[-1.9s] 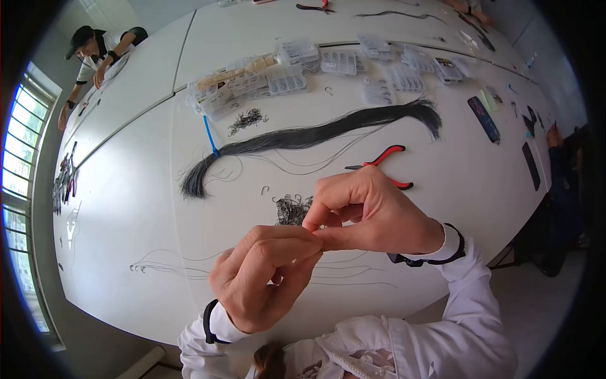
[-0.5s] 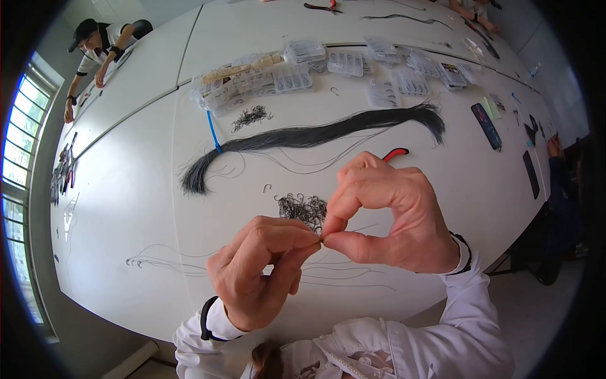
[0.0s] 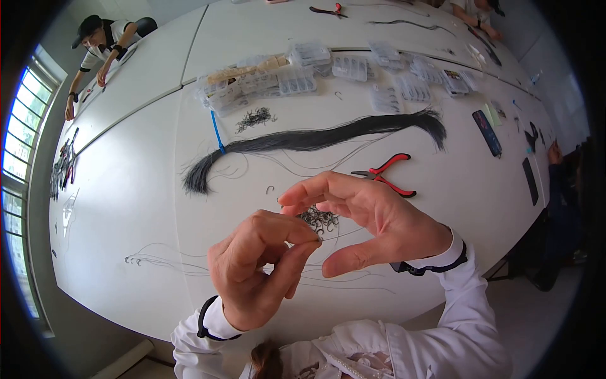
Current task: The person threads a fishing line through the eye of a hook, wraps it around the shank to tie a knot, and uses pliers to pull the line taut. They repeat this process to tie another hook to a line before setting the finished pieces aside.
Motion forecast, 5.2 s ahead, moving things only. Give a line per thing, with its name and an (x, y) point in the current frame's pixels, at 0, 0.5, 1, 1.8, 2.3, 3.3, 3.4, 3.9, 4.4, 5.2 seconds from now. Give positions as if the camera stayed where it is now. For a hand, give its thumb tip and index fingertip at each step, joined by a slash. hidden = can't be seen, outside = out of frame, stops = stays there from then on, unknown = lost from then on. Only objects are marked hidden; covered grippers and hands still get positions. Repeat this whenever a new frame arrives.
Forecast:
small dark fishing hook: (318, 240) (323, 253) (333, 259) (322, 247) (313, 234) (295, 223) (301, 226) (301, 226) (304, 237) (328, 250)
thin dark fishing line strand: (348, 233) (350, 252) (350, 255) (357, 247) (349, 265) (296, 242) (300, 252) (301, 252) (306, 245) (339, 269)
left hand: (302, 241)/(300, 237) (305, 247)/(308, 247) (313, 248)/(317, 256) (305, 244)/(311, 251) (300, 234)/(303, 235) (282, 227)/(277, 218) (286, 228)/(282, 221) (288, 231)/(287, 229) (284, 243)/(289, 235) (311, 252)/(315, 249)
right hand: (319, 260)/(294, 198) (334, 242)/(337, 240) (357, 256)/(361, 241) (324, 250)/(322, 243) (318, 236)/(310, 231) (300, 239)/(294, 241) (302, 239)/(297, 238) (305, 244)/(301, 230) (344, 268)/(316, 248) (360, 252)/(344, 229)

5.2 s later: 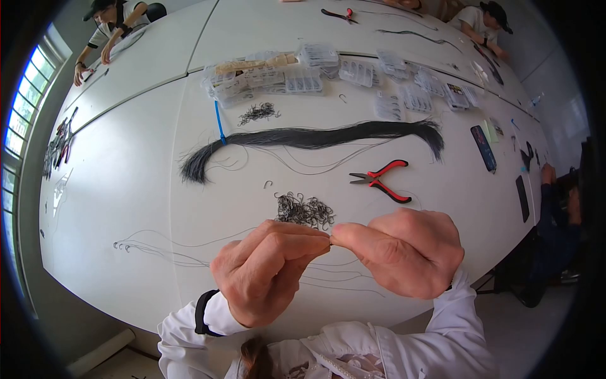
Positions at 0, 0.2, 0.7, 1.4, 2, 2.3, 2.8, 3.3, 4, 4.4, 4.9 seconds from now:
small dark fishing hook: (330, 244) (331, 246) (328, 247) (313, 225) (321, 226) (321, 226) (296, 210) (299, 214) (330, 238) stops
thin dark fishing line strand: (341, 263) (341, 264) (340, 264) (332, 226) (321, 236) (323, 233) (317, 208) (312, 221) (336, 237) (339, 263) (340, 261)
left hand: (312, 245)/(318, 242) (310, 248)/(316, 245) (297, 257)/(318, 243) (298, 225)/(295, 221) (307, 227)/(307, 227) (312, 230)/(311, 224) (291, 208)/(287, 213) (291, 213)/(287, 217) (311, 242)/(312, 240) (307, 245)/(308, 241) (307, 239)/(311, 239)
right hand: (361, 248)/(351, 221) (355, 240)/(349, 222) (327, 242)/(331, 234) (346, 233)/(340, 210) (333, 224)/(337, 218) (335, 224)/(338, 216) (322, 240)/(329, 222) (297, 250)/(296, 236) (340, 224)/(342, 210) (328, 233)/(332, 227) (319, 239)/(313, 235)

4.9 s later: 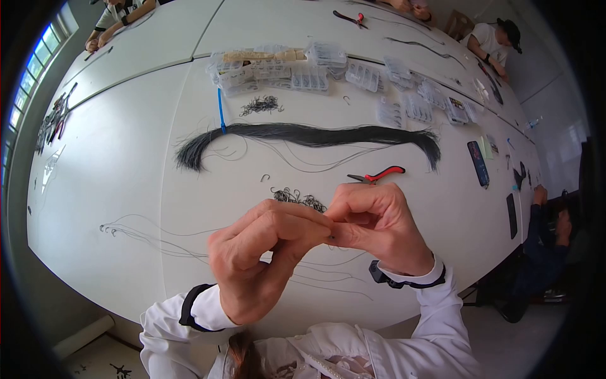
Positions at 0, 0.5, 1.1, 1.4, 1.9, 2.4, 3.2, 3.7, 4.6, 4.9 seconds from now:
small dark fishing hook: (331, 237) (317, 218) (324, 230) (325, 233) (323, 230) (324, 233) (325, 232) (311, 221) (315, 222) (328, 233)
thin dark fishing line strand: (343, 260) (327, 226) (322, 242) (325, 242) (322, 242) (324, 242) (324, 243) (332, 219) (321, 226) (331, 238)
left hand: (310, 236)/(316, 236) (306, 221)/(299, 221) (311, 234)/(307, 234) (312, 239)/(310, 238) (308, 238)/(308, 233) (309, 240)/(309, 236) (310, 238)/(313, 233) (301, 224)/(300, 222) (299, 226)/(298, 227) (308, 236)/(313, 234)
right hand: (323, 236)/(317, 232) (334, 234)/(332, 210) (335, 231)/(336, 220) (334, 233)/(339, 224) (342, 226)/(339, 223) (342, 231)/(339, 223) (339, 233)/(337, 223) (316, 242)/(327, 184) (345, 258)/(319, 236) (353, 258)/(338, 247)

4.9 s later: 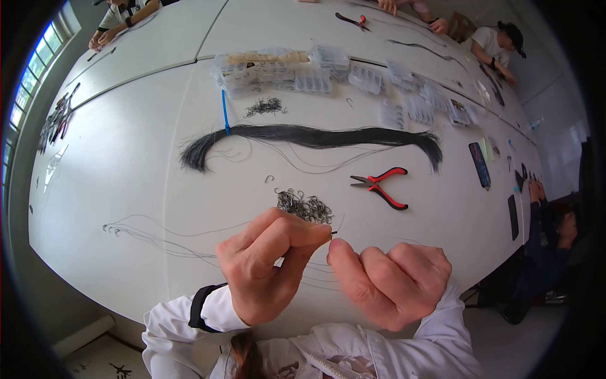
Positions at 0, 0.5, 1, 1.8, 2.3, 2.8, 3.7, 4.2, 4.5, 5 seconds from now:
small dark fishing hook: (332, 232) (341, 243) (336, 238) (331, 223) (314, 211) (311, 211) (340, 238) (335, 233) (324, 220) (309, 202)
thin dark fishing line strand: (335, 237) (344, 234) (347, 262) (328, 237) (337, 215) (317, 223) (344, 233) (338, 249) (325, 239) (319, 205)
left hand: (313, 235)/(318, 233) (316, 241)/(328, 244) (310, 241)/(323, 237) (321, 225)/(320, 222) (308, 216)/(308, 216) (304, 216)/(303, 214) (326, 240)/(322, 240) (316, 232)/(319, 233) (317, 224)/(316, 222) (300, 204)/(299, 206)
right hand: (357, 256)/(343, 245) (361, 221)/(359, 210) (328, 231)/(329, 235) (341, 225)/(349, 218) (335, 232)/(353, 216) (315, 236)/(322, 226) (352, 218)/(359, 211) (332, 234)/(341, 231) (324, 221)/(329, 217) (300, 234)/(304, 211)

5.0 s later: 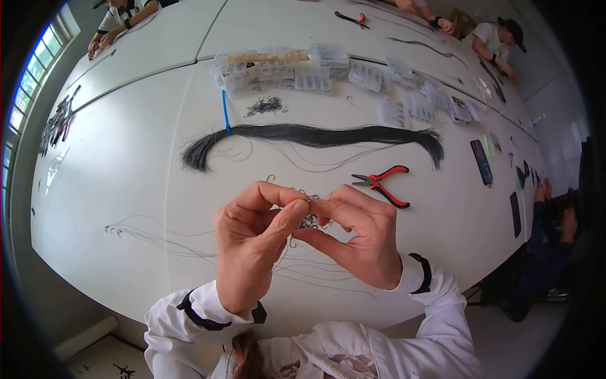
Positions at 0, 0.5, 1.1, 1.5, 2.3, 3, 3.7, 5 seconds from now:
small dark fishing hook: (309, 201) (318, 216) (339, 236) (334, 236) (305, 197) (317, 214) (336, 235) (328, 222)
thin dark fishing line strand: (319, 204) (315, 228) (343, 232) (341, 262) (307, 245) (323, 215) (341, 227) (331, 238)
left hand: (301, 203)/(299, 205) (307, 219)/(303, 215) (323, 238)/(322, 235) (317, 237)/(319, 235) (300, 196)/(295, 201) (307, 211)/(307, 214) (307, 242)/(321, 232) (316, 223)/(312, 222)
right hand: (301, 233)/(305, 210) (345, 233)/(334, 233) (351, 222)/(356, 212) (340, 219)/(345, 220) (351, 230)/(354, 209) (342, 218)/(338, 222) (365, 239)/(353, 231) (339, 223)/(348, 213)

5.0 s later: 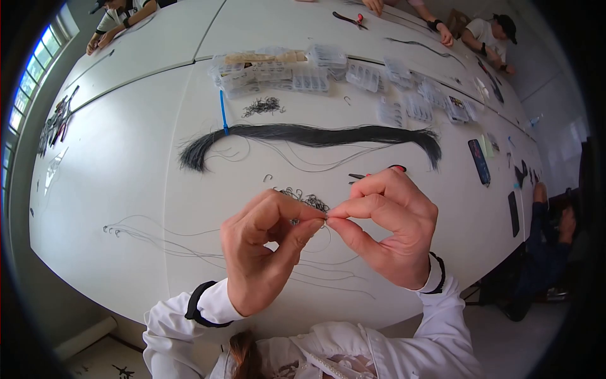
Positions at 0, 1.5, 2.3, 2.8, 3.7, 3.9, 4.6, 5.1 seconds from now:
small dark fishing hook: (325, 221) (314, 210) (340, 241) (334, 236) (325, 216) (322, 213) (320, 208) (322, 215)
thin dark fishing line strand: (328, 237) (312, 235) (345, 236) (339, 246) (329, 231) (326, 222) (323, 215) (328, 233)
left hand: (313, 222)/(309, 221) (305, 216)/(303, 211) (323, 241)/(325, 237) (318, 240)/(320, 238) (314, 218)/(311, 217) (315, 213)/(313, 214) (311, 215)/(309, 211) (306, 222)/(309, 219)
right hand: (336, 221)/(345, 211) (336, 239)/(329, 232) (372, 220)/(368, 208) (340, 225)/(349, 223) (339, 219)/(337, 209) (334, 217)/(336, 206) (331, 210)/(332, 203) (330, 218)/(330, 209)

